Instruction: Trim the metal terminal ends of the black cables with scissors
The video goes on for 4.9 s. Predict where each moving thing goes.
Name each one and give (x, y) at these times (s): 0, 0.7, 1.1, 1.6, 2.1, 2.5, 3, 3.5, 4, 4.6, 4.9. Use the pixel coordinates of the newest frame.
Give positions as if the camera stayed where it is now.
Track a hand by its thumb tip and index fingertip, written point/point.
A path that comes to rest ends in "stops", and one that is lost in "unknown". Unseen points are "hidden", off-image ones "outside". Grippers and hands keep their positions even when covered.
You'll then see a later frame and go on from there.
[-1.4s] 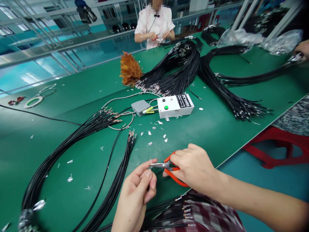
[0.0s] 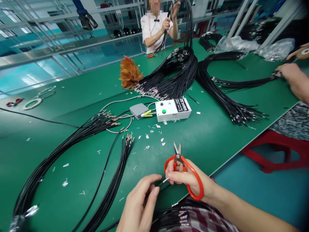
orange-handled scissors: (182, 169) (178, 170) (176, 169) (176, 170) (176, 171) (180, 173) (177, 189) (175, 187) (177, 189) (171, 188) (187, 176)
black cable with metal end: (161, 184) (155, 179) (154, 178) (154, 178) (153, 179) (148, 177) (153, 177) (154, 176) (149, 175) (151, 178) (157, 184)
left hand: (159, 188)/(163, 184) (156, 182)/(160, 185) (155, 178)/(157, 185) (158, 181)/(155, 183) (157, 180)/(157, 189) (151, 177)/(151, 182) (157, 178)/(157, 187) (158, 178)/(158, 188) (150, 177)/(153, 185) (152, 178)/(154, 189) (159, 182)/(160, 197)
right hand: (168, 174)/(172, 177) (161, 173)/(166, 173) (158, 174)/(165, 170) (157, 173)/(164, 171) (157, 176)/(167, 172) (162, 179)/(172, 177) (161, 201)/(183, 194) (159, 198)/(181, 190) (162, 200)/(184, 192) (154, 194)/(178, 191) (171, 184)/(183, 182)

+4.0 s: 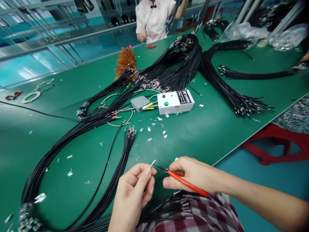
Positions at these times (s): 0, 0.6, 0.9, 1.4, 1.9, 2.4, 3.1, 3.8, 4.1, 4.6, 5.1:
orange-handled scissors: (180, 179) (174, 178) (190, 166) (180, 185) (183, 186) (184, 151) (175, 158) (166, 165) (164, 166) (171, 165) (191, 149)
black cable with metal end: (152, 165) (154, 168) (160, 173) (163, 187) (162, 174) (158, 163) (154, 164) (143, 164) (144, 165) (145, 164) (163, 183)
left hand: (154, 166)/(156, 174) (155, 168)/(157, 178) (162, 172)/(163, 185) (180, 186)/(175, 200) (157, 183)/(164, 178) (160, 165)/(160, 170) (157, 165)/(154, 153) (147, 163)/(149, 156) (148, 164)/(150, 157) (149, 165)/(151, 158) (151, 171)/(157, 168)
right hand: (165, 189)/(186, 181) (157, 183)/(180, 180) (173, 174)/(186, 172) (179, 185)/(177, 185) (181, 214)/(177, 190) (169, 155)/(173, 153) (156, 163)/(167, 158) (155, 169)/(167, 164) (154, 168)/(167, 165) (158, 162)/(171, 169) (188, 132)/(184, 151)

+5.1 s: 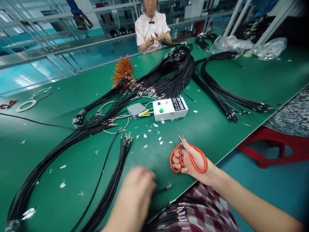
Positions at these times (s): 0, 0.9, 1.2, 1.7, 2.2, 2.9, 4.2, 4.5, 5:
orange-handled scissors: (186, 156) (185, 156) (184, 155) (182, 162) (176, 168) (174, 173) (176, 170) (177, 169) (182, 179)
black cable with metal end: (158, 191) (114, 145) hidden hidden hidden hidden hidden hidden hidden
black cable with metal end: hidden hidden (157, 209) (163, 173) (157, 171) (154, 172) (155, 176) (155, 178) (150, 173)
left hand: (146, 180)/(153, 176) (117, 153)/(114, 149) (150, 206)/(153, 213) (164, 172)/(166, 183) (159, 172)/(160, 179) (155, 171)/(158, 180) (155, 175)/(158, 189) (159, 180)/(157, 188) (153, 175)/(152, 177)
right hand: (183, 138)/(179, 157) (178, 143)/(177, 159) (177, 143)/(175, 158) (170, 167)/(169, 166) (161, 174)/(164, 169) (158, 178)/(163, 173) (157, 174)/(166, 170) (159, 173)/(169, 170) (164, 180)/(174, 180)

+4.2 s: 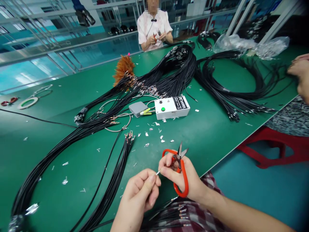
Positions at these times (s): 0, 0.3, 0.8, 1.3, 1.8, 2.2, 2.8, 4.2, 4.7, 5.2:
orange-handled scissors: (179, 168) (180, 167) (184, 177) (181, 185) (183, 180) (181, 182) (185, 184) (191, 169) (180, 186) (176, 181)
black cable with metal end: (157, 174) (157, 176) (152, 171) (158, 171) (159, 172) (159, 172) (153, 167) (162, 180) (165, 188) (162, 182)
left hand: (157, 172)/(160, 186) (161, 177)/(159, 185) (155, 173)/(155, 175) (161, 176)/(161, 180) (161, 178)/(163, 182) (161, 177)/(163, 181) (155, 171)/(155, 177) (161, 184)/(166, 187) (168, 192)/(179, 198) (153, 188)/(164, 182)
right hand: (159, 171)/(169, 168) (162, 171)/(171, 167) (166, 178)/(176, 178) (165, 194)/(186, 187) (165, 188)/(183, 197) (165, 190)/(190, 183) (168, 187)/(190, 185) (174, 180)/(185, 177) (181, 188)/(178, 187) (172, 207)/(170, 188)

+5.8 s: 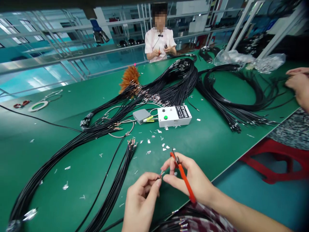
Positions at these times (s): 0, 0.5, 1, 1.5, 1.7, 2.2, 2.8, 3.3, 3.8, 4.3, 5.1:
orange-handled scissors: (182, 175) (176, 173) (172, 176) (169, 180) (168, 180) (171, 181) (173, 180) (173, 182) (172, 181) (171, 180) (182, 182)
black cable with metal end: (160, 177) (155, 176) (149, 175) (149, 178) (150, 178) (150, 178) (153, 179) (153, 176) (152, 178) (151, 178) (157, 179)
left hand: (164, 180)/(162, 181) (158, 178)/(155, 164) (151, 175)/(153, 167) (153, 178)/(154, 170) (154, 177)/(154, 170) (154, 178)/(155, 170) (156, 178)/(158, 172) (158, 177)/(157, 168) (158, 178)/(158, 170) (155, 178)/(157, 171) (162, 179)/(162, 185)
right hand: (165, 178)/(171, 172) (157, 173)/(168, 173) (162, 178)/(171, 176) (157, 184)/(172, 180) (157, 186)/(172, 180) (161, 184)/(176, 182) (162, 183)/(178, 181) (161, 191)/(177, 185) (161, 184)/(177, 181) (160, 184)/(175, 181) (168, 182)/(182, 183)

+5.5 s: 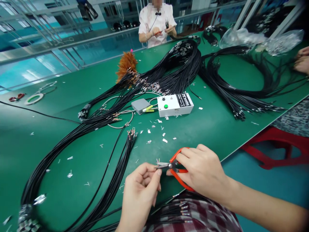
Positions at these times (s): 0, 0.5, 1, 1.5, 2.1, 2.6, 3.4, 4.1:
orange-handled scissors: (176, 168) (177, 172) (178, 154) (171, 156) (173, 167) (171, 169) (167, 166) (191, 156)
black cable with metal end: (158, 167) (158, 166) (163, 170) (159, 172) (155, 167) (154, 168) (149, 166) (115, 150)
left hand: (162, 168)/(160, 175) (162, 168)/(160, 172) (166, 175)/(167, 178) (163, 174)/(161, 181) (160, 170)/(157, 178) (159, 170)/(158, 177) (155, 168)/(156, 174) (117, 131)/(110, 125)
right hand: (169, 167)/(180, 166) (169, 170)/(183, 172) (161, 169)/(170, 158) (160, 164)/(165, 158) (163, 171)/(175, 165) (165, 168)/(176, 167) (162, 165)/(170, 163) (177, 153)/(192, 159)

